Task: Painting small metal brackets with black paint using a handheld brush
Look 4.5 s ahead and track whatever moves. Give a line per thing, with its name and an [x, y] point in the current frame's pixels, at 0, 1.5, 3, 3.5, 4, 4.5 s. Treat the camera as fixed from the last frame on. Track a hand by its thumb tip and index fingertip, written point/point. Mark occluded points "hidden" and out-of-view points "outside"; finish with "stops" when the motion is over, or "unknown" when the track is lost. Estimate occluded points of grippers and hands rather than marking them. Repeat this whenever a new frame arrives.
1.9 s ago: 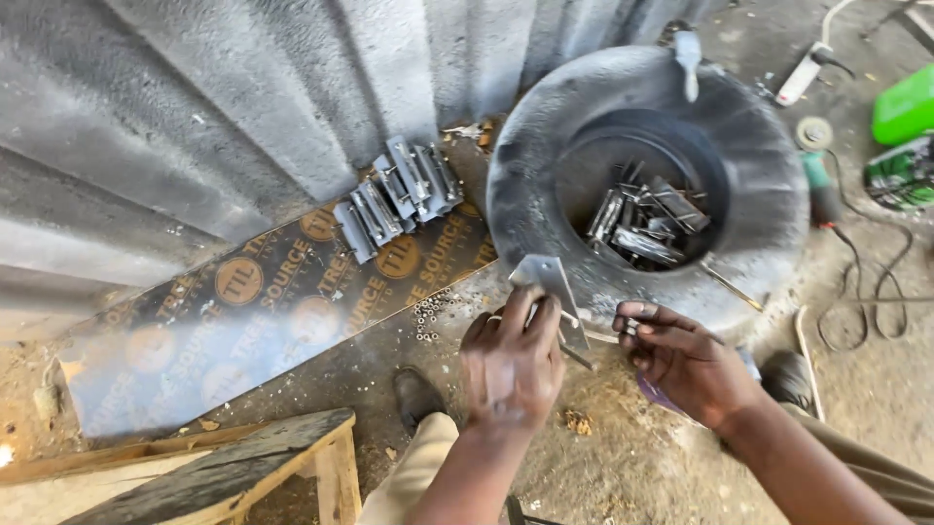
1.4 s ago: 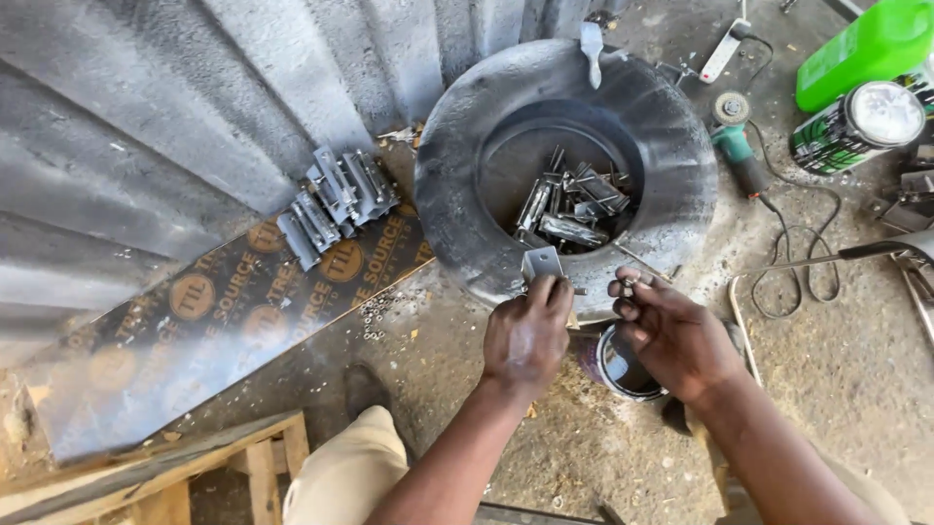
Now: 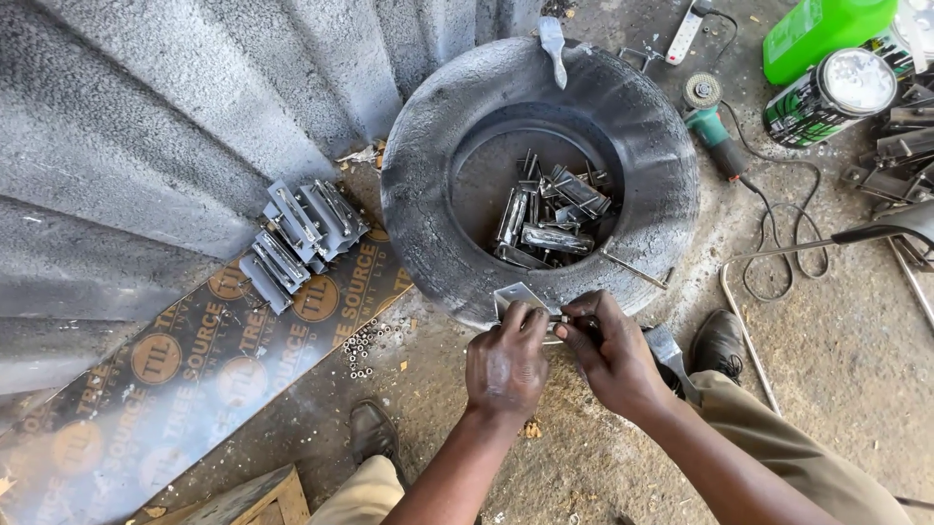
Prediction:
metal angle bracket with bolts: [522, 306] [521, 299] [519, 296] [546, 330] [556, 352] [553, 363]
small steel nuts: [563, 319] [559, 318] [559, 312] [563, 299] [598, 309] [568, 330]
left hand: [527, 342]/[542, 325] [529, 332]/[543, 306] [531, 315]/[540, 308] [534, 324]/[536, 308] [552, 342]/[547, 342] [550, 358]/[550, 350]
right hand: [560, 334]/[569, 318] [577, 339]/[570, 321] [572, 321]/[582, 331] [557, 342]/[569, 364] [602, 316]/[575, 307] [571, 340]/[554, 322]

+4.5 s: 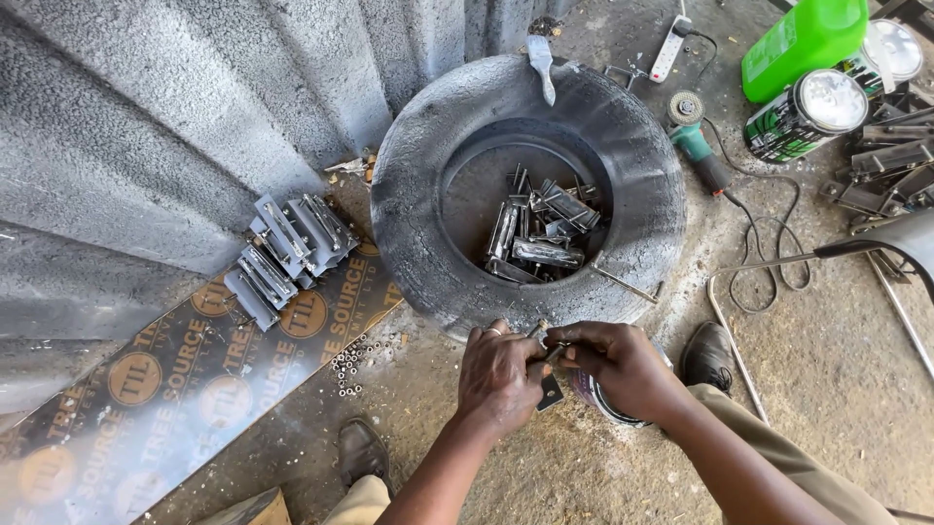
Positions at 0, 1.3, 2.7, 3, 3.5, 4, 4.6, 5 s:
metal angle bracket with bolts: [547, 379] [545, 387] [552, 370] [560, 381] [557, 362] [549, 355] [555, 350] [568, 336]
left hand: [544, 373]/[543, 365] [544, 376]/[543, 373] [556, 374]/[552, 372] [561, 392]/[564, 378] [554, 398]/[548, 345] [574, 356]/[565, 329] [568, 348]/[557, 351] [570, 330]/[570, 319]
right hand: [566, 356]/[548, 337] [576, 365]/[573, 363] [566, 334]/[598, 373] [574, 329]/[570, 317] [569, 341]/[582, 352] [564, 342]/[569, 358] [603, 348]/[577, 330] [662, 376]/[692, 372]

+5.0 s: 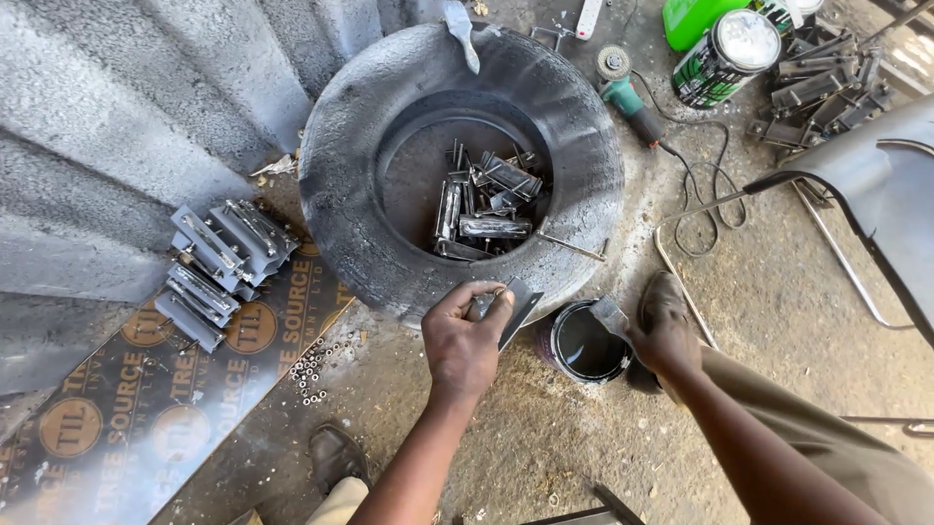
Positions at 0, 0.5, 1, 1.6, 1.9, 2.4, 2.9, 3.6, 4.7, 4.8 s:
metal angle bracket with bolts: [512, 309] [492, 326] [476, 329] [479, 350] [476, 371] [531, 333] [540, 325] [515, 301] stops
wide paintbrush with grey handle: [619, 324] [621, 322] [592, 270] [588, 267] [589, 256] [585, 264] [580, 277] [565, 299] [552, 259] [550, 256]
small steel nuts: hidden hidden hidden hidden hidden hidden [520, 312] [503, 294] stops
left hand: [513, 302]/[512, 291] [534, 304]/[510, 295] [495, 307]/[452, 292] [501, 313]/[467, 299] [486, 320]/[465, 316] [523, 325]/[530, 315] [534, 319]/[535, 317] [493, 295]/[517, 300] [480, 291]/[510, 298] [482, 293]/[511, 298]
right hand: [620, 332]/[648, 324] [625, 337]/[635, 340] [594, 300]/[591, 305] [604, 259]/[606, 264] [611, 244]/[608, 257] [614, 238]/[601, 256] [598, 266]/[593, 289] [573, 286]/[583, 304] [556, 264]/[563, 271] [561, 254]/[570, 262]

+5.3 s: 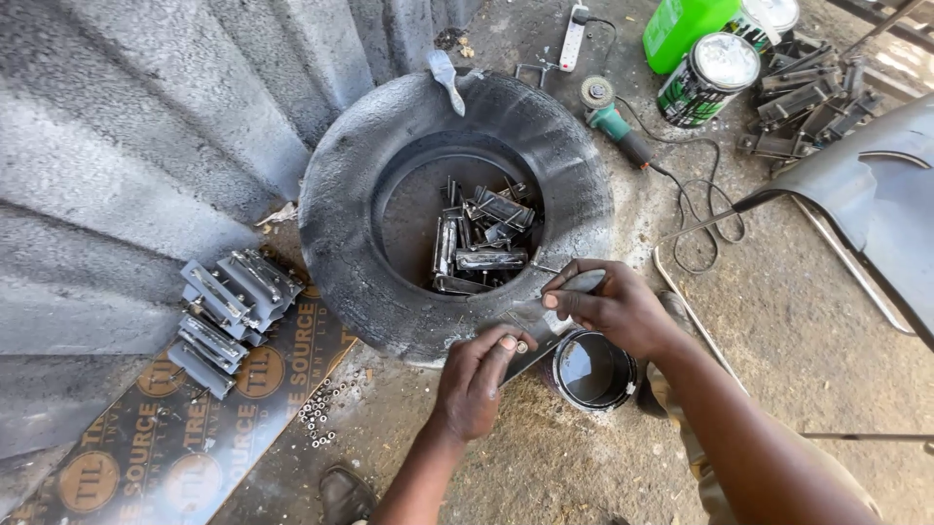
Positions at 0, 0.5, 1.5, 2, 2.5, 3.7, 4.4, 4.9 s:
metal angle bracket with bolts: [528, 347] [521, 342] [498, 324] [477, 320] [482, 306] [456, 314] [417, 327] [429, 325]
wide paintbrush with grey handle: [558, 298] [549, 295] [566, 281] [553, 288] [560, 270] [582, 303] [592, 370] [587, 369]
small steel nuts: [521, 347] [512, 339] [483, 312] [460, 302] [462, 295] hidden hidden hidden
left hand: [502, 339]/[530, 354] [492, 333]/[520, 348] [466, 321]/[497, 320] [452, 316]/[472, 297] [475, 300]/[476, 290] [395, 281]/[407, 277] [348, 301]/[358, 295] [362, 296]/[377, 289]
right hand: [546, 304]/[549, 303] [562, 292]/[567, 292] [578, 277]/[598, 295] [564, 281]/[569, 299] [581, 263]/[577, 271] [591, 278]/[592, 297] [588, 371]/[590, 371] [585, 368]/[589, 365]

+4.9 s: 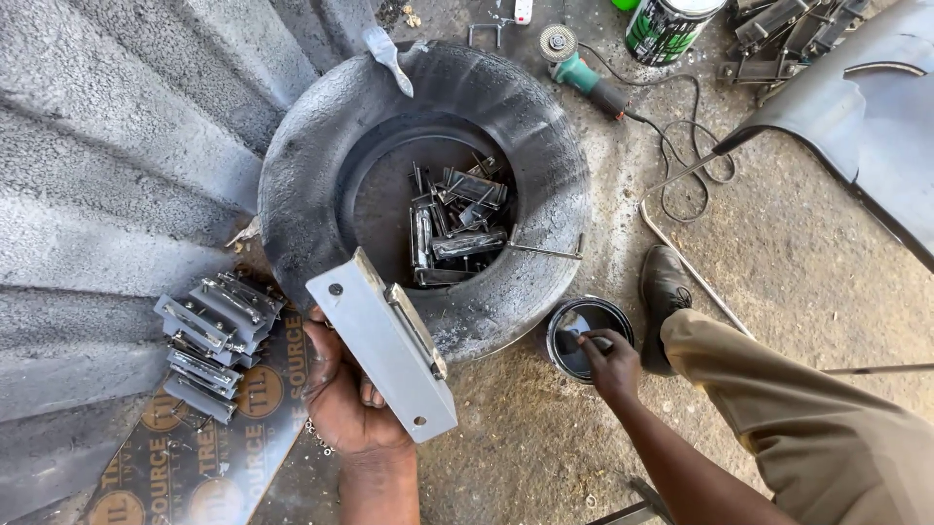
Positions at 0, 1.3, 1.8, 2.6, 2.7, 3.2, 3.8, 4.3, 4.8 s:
metal angle bracket with bolts: [384, 346] [403, 358] [405, 360] [410, 360] [411, 359] [407, 359] [411, 362] [408, 360] [401, 359]
wide paintbrush with grey handle: [582, 341] [486, 226] [493, 232] [492, 171] [509, 182] [490, 229] [471, 242] [470, 252] [485, 252]
left hand: [308, 327]/[316, 322] [346, 316]/[376, 302] [349, 314]/[362, 301] [356, 311]/[368, 300] [357, 313]/[369, 302] [360, 314]/[386, 301] [365, 313]/[396, 307] [360, 313]/[388, 302] [350, 315]/[380, 306]
right hand: [579, 341]/[584, 337] [572, 190]/[532, 208] [580, 184]/[544, 198] [550, 135]/[529, 145] [595, 129]/[567, 158] [555, 197]/[533, 225] [550, 210]/[523, 225] [543, 216]/[515, 238] [553, 232]/[523, 259]

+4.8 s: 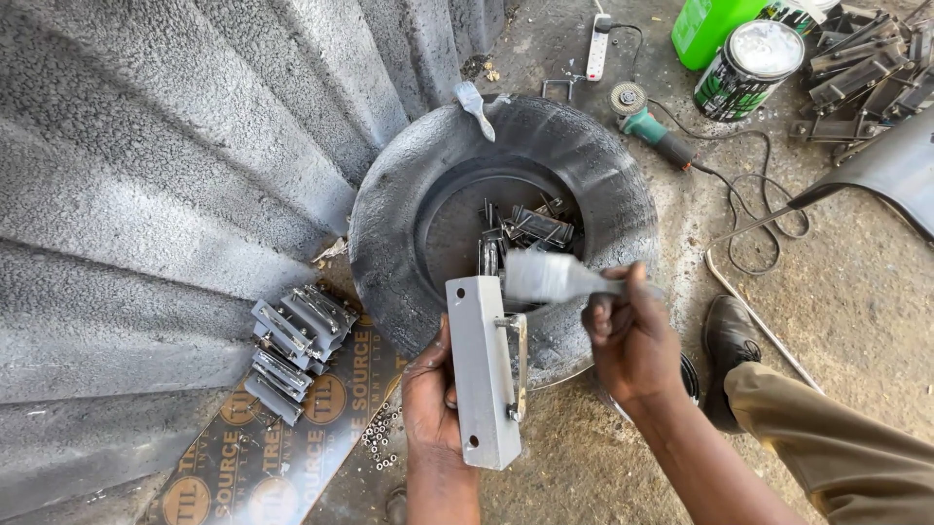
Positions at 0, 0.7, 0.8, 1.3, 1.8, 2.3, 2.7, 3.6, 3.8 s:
metal angle bracket with bolts: [485, 372] [488, 364] [490, 365] [497, 363] [500, 360] [505, 358] [488, 352] [488, 358] [494, 360]
wide paintbrush with grey handle: [575, 280] [555, 408] [560, 326] [553, 431] [558, 388] [588, 316] [588, 425] [610, 280] [593, 274]
left hand: [442, 327]/[470, 321] [450, 325]/[454, 311] [453, 324]/[456, 312] [457, 321]/[466, 316] [464, 319]/[470, 308] [464, 317]/[472, 312] [443, 317]/[447, 310] [441, 326]/[447, 317] [443, 324]/[460, 313]
right hand: [641, 266]/[612, 288] [583, 414]/[569, 402] [571, 339]/[573, 331] [581, 473]/[562, 445] [563, 439]/[575, 416] [614, 344]/[611, 329] [582, 410]/[620, 420] [678, 256]/[654, 285] [658, 252]/[635, 276]

